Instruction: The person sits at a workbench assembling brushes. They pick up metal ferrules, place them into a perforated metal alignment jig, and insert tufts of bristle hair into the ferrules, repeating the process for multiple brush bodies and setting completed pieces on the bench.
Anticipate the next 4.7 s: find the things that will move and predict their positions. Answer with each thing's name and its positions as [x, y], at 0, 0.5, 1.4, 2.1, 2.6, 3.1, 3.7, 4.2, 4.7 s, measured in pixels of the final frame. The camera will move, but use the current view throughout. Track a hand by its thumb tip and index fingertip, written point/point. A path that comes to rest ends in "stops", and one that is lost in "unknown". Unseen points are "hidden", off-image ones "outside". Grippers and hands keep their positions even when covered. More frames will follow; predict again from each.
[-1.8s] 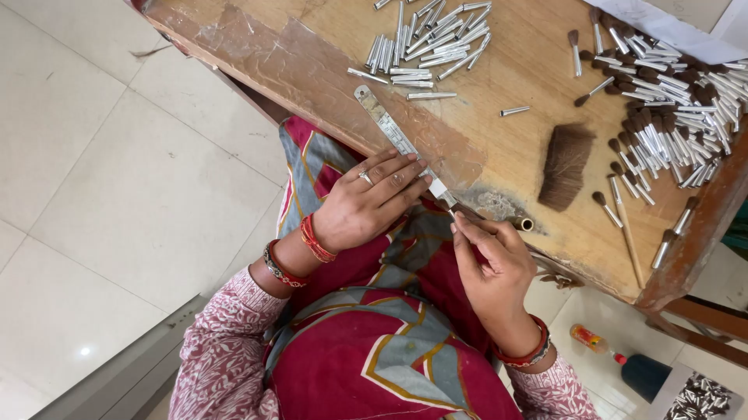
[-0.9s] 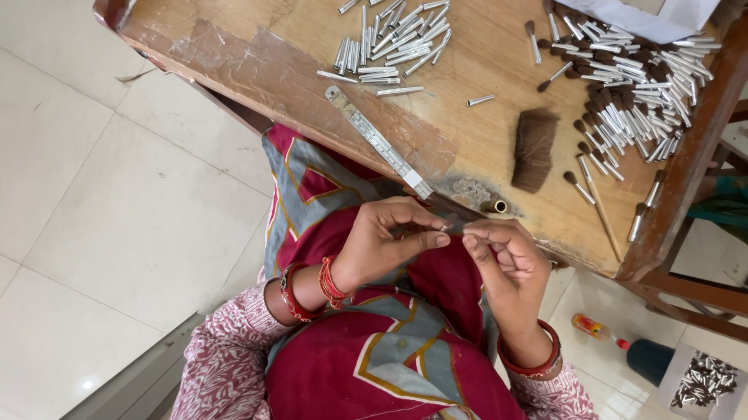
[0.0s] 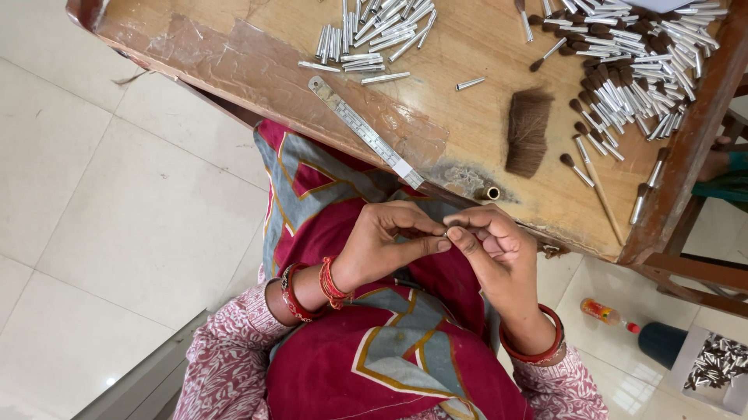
silver ferrule with brown bristle tip: [449, 229] [425, 207] hidden hidden hidden hidden hidden hidden hidden
small brass shaping cup: [489, 192] [489, 192] [489, 192] [553, 202] [595, 208] stops
left hand: [442, 246]/[442, 236] [410, 202]/[415, 184] [452, 121]/[452, 98] [536, 90]/[525, 78] [548, 110]/[545, 100] [554, 135]/[538, 86] [523, 132]/[516, 88] [543, 155]/[549, 77] [509, 183]/[540, 138]
right hand: [457, 233]/[454, 221] [432, 223]/[436, 209] [601, 156]/[612, 147] [476, 208]/[477, 189] [582, 211]/[617, 179] [628, 206]/[600, 120] [631, 226]/[593, 135] [525, 227]/[523, 198] [543, 222]/[512, 202]

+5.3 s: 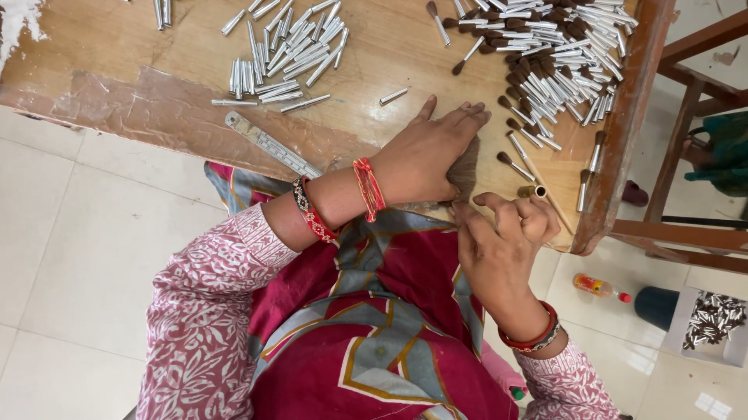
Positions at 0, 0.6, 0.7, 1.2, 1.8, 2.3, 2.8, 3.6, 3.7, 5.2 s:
small brass shaping cup: [533, 191] [533, 191] [533, 191] [533, 191] [533, 191] [533, 191] [549, 184] [458, 234] [455, 233] [421, 210]
small tuft of brown bristles: [459, 204] [447, 211] [446, 211] [448, 224] [450, 240] [469, 251] [553, 246] [468, 238] [466, 237] hidden
left hand: [454, 190]/[483, 110] [451, 182]/[488, 109] [448, 177]/[487, 106] [407, 198]/[406, 153] [438, 248]/[439, 242] [466, 257]/[468, 260] [546, 203]/[549, 175] [438, 244]/[457, 225] [436, 244]/[454, 224] [382, 107]/[388, 101]
right hand: [462, 216]/[459, 208] [460, 224]/[455, 215] [458, 220]/[458, 207] [451, 224]/[449, 214] [457, 255]/[457, 243] [478, 261]/[481, 249] [565, 250]/[573, 248] [472, 243]/[475, 231] [465, 246]/[471, 232] [419, 216]/[419, 201]

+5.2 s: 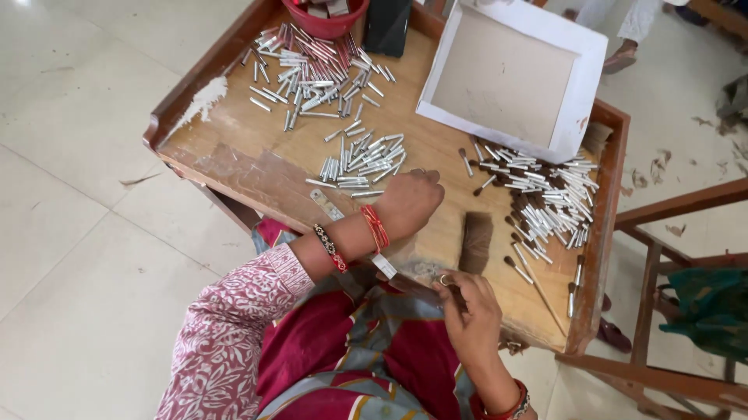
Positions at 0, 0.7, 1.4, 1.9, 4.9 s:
small brass shaping cup: [444, 282] [453, 279] [468, 278] [476, 279] [426, 325]
left hand: [421, 204]/[426, 200] [395, 216]/[393, 207] [446, 295]/[441, 271] [447, 297]/[442, 275] [338, 252]/[348, 209]
right hand: [442, 288]/[444, 274] [446, 280]/[451, 269] [454, 288]/[461, 277] [457, 291]/[462, 280] unknown

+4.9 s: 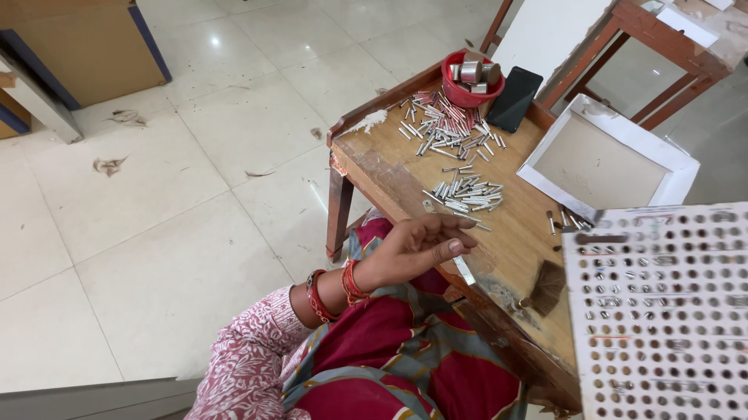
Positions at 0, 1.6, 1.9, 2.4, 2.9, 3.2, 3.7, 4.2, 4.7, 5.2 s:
perforated metal jig with legs: hidden [419, 245] [322, 270] [371, 300] [380, 306] [374, 311] [376, 307] [378, 308] [360, 274] [343, 262]
left hand: [456, 248]/[469, 226] [221, 202]/[240, 185] [140, 255]/[143, 222] [323, 240]/[315, 196] [358, 273]/[358, 202] [354, 273]/[355, 203] [354, 278]/[355, 211] [357, 287]/[354, 217] [344, 232]/[317, 173] [266, 131]/[307, 139]

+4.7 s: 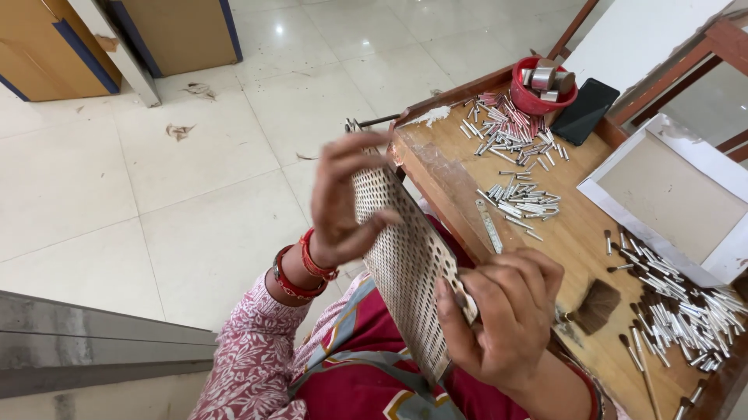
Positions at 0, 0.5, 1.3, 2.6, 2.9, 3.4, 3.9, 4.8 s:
perforated metal jig with legs: [407, 262] [385, 254] [413, 287] [428, 281] [462, 272] [420, 244] [395, 269] [400, 263]
left hand: [399, 217]/[383, 159] [332, 121]/[367, 134] [414, 177]/[426, 161] [418, 194]/[417, 167] [364, 149]/[358, 126] [337, 114]/[361, 112] [356, 148]/[365, 141] [378, 154]/[386, 133]
right hand: [438, 287]/[458, 274] [398, 339]/[412, 343] [434, 194]/[431, 174] [417, 274]/[451, 253] [502, 277]/[510, 279] [458, 388]/[463, 381] [517, 329]/[508, 308] [399, 162]/[394, 137]

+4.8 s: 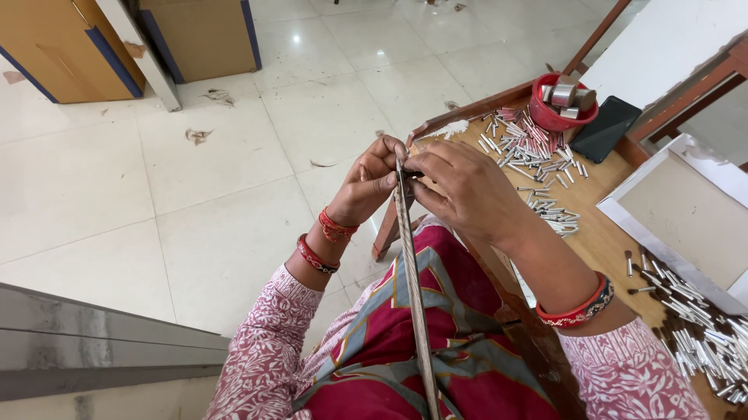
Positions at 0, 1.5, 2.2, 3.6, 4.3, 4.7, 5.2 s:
perforated metal jig with legs: [415, 289] [411, 289] [418, 247] [408, 317] [406, 322] [398, 294] [458, 290]
left hand: [395, 179]/[403, 159] [390, 174]/[389, 145] [341, 134]/[328, 111] [391, 184]/[418, 186] [384, 183]/[409, 193] [378, 176]/[388, 197] [439, 173]/[453, 184]
right hand: [416, 188]/[412, 164] [409, 200]/[422, 154] [449, 301]/[456, 300] [427, 204]/[426, 183] [419, 205]/[422, 188] [494, 345]/[481, 294] [452, 379]/[450, 365]

